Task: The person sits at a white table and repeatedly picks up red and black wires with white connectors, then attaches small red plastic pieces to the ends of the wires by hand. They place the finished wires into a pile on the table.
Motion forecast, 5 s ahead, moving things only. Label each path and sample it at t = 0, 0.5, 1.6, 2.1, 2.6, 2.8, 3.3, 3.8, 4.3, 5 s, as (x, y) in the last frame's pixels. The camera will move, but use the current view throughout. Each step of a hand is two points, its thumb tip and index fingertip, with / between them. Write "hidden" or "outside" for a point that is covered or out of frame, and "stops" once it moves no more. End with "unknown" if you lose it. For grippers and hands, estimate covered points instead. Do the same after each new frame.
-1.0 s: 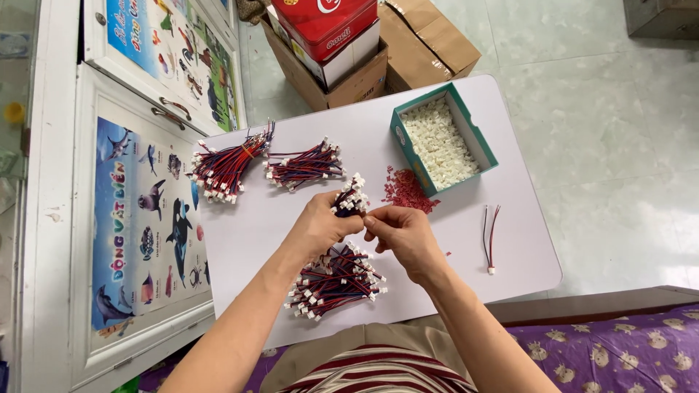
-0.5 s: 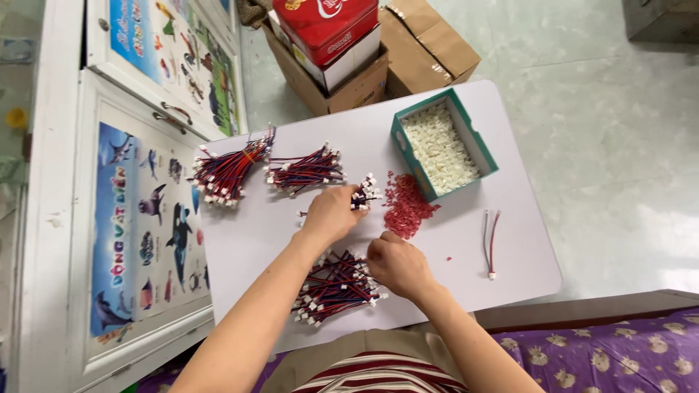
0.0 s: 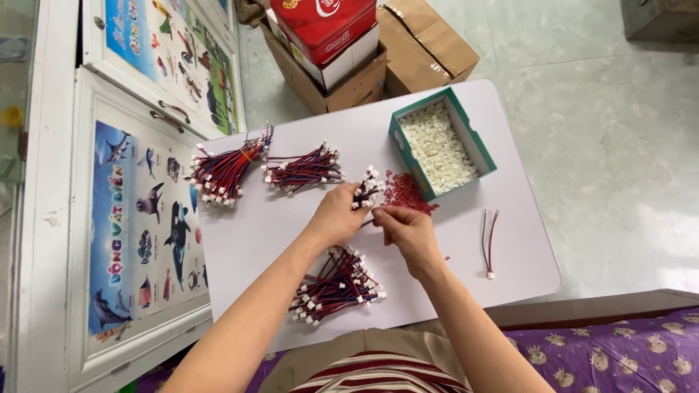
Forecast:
bundle of wires with white connectors: (362, 195) (353, 198) (349, 211) (340, 202) (357, 197) (380, 195) (340, 198) (355, 206) (340, 213) (337, 218)
red and black wire with white connector: (367, 223) (363, 220) (364, 221) (354, 211) hidden hidden hidden hidden hidden hidden
red and black wire with white connector: hidden hidden hidden hidden hidden hidden (346, 254) (342, 241) (354, 228) (354, 230)
left hand: (370, 206)/(366, 195) (371, 213)/(366, 206) (362, 219)/(356, 213) (357, 218)/(350, 215) (367, 213)/(355, 193) (392, 213)/(377, 197) (344, 209)/(338, 202) (364, 219)/(356, 211) (359, 225)/(350, 221) (354, 234)/(346, 231)
right hand: (378, 214)/(374, 214) (379, 210)/(373, 211) (376, 209)/(372, 221) (360, 211)/(358, 223) (357, 257)/(357, 252) (358, 264)/(358, 258) (367, 254)/(365, 250) (374, 221)/(366, 224) (370, 222)/(365, 220) (366, 225)/(361, 232)

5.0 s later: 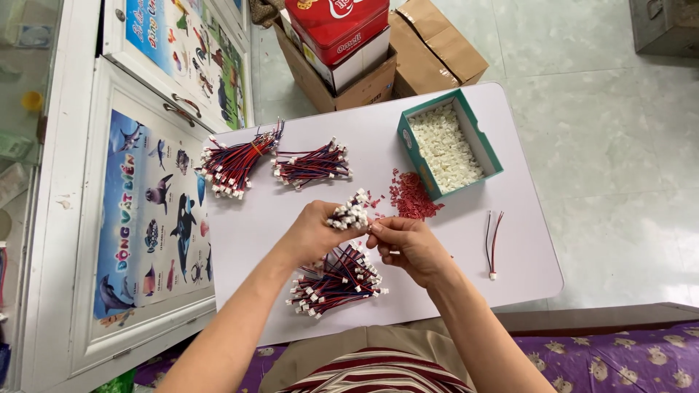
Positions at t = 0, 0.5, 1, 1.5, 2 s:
bundle of wires with white connectors: (347, 216) (331, 211) (342, 219) (350, 206) (347, 211)
red and black wire with white connector: hidden hidden (352, 250) (359, 231) (364, 228)
left hand: (364, 232)/(356, 230) (343, 221)/(339, 222) (334, 228)/(336, 220) (363, 221)/(359, 220) (364, 225)/(357, 221)
right hand: (376, 224)/(371, 231) (369, 277)/(375, 260) (372, 250)/(372, 249) (370, 225)/(364, 228) (378, 224)/(370, 224)

